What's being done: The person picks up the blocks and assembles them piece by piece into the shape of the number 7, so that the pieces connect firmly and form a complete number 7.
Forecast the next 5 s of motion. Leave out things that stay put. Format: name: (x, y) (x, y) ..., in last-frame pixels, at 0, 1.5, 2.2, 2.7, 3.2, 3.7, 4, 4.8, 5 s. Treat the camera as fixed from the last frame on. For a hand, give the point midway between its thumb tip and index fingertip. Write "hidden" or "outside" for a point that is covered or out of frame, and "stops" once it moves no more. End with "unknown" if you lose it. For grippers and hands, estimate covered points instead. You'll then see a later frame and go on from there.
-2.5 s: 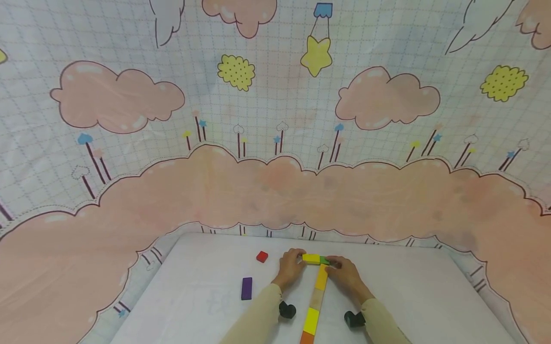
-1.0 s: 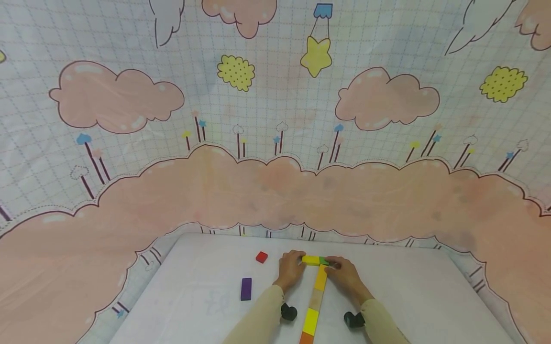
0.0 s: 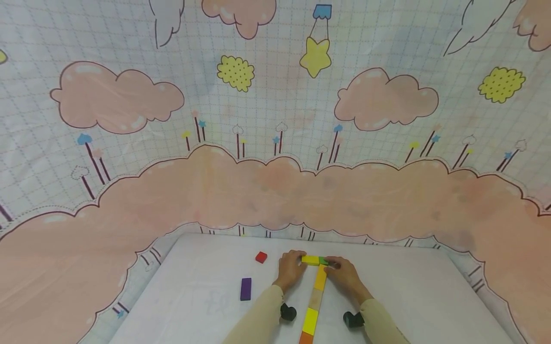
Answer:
left hand: (301, 258) (296, 251) (284, 250) (273, 257) (257, 263) (242, 268) (237, 272) (239, 283) (239, 284)

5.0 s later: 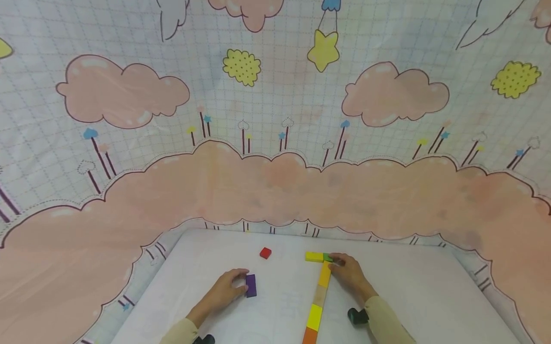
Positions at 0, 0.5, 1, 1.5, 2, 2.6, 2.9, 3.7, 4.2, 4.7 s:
purple rectangular block: (251, 286) (251, 288) (253, 293) (254, 292) (254, 294) (251, 291) (250, 284) (254, 274) (257, 270) (261, 268)
left hand: (244, 279) (240, 284) (243, 291) (248, 289) (245, 290) (243, 288) (241, 282) (244, 272) (248, 268) (252, 267)

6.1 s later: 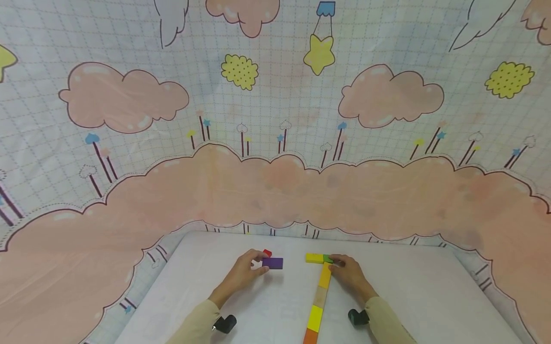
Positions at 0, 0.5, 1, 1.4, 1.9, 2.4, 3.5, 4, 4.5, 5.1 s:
purple rectangular block: (273, 264) (277, 260) (280, 258) (282, 256) (288, 255) (291, 255) (295, 257) stops
left hand: (264, 263) (268, 259) (270, 257) (273, 255) (278, 254) (282, 254) (285, 255) stops

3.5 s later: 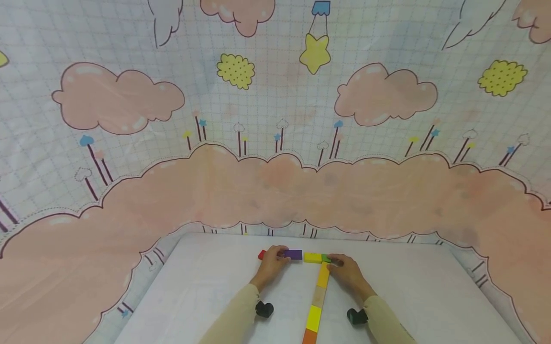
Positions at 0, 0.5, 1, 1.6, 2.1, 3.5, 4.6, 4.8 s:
left hand: (283, 254) (285, 254) (286, 253) (287, 254) (286, 253) (277, 254) (259, 254) (257, 253)

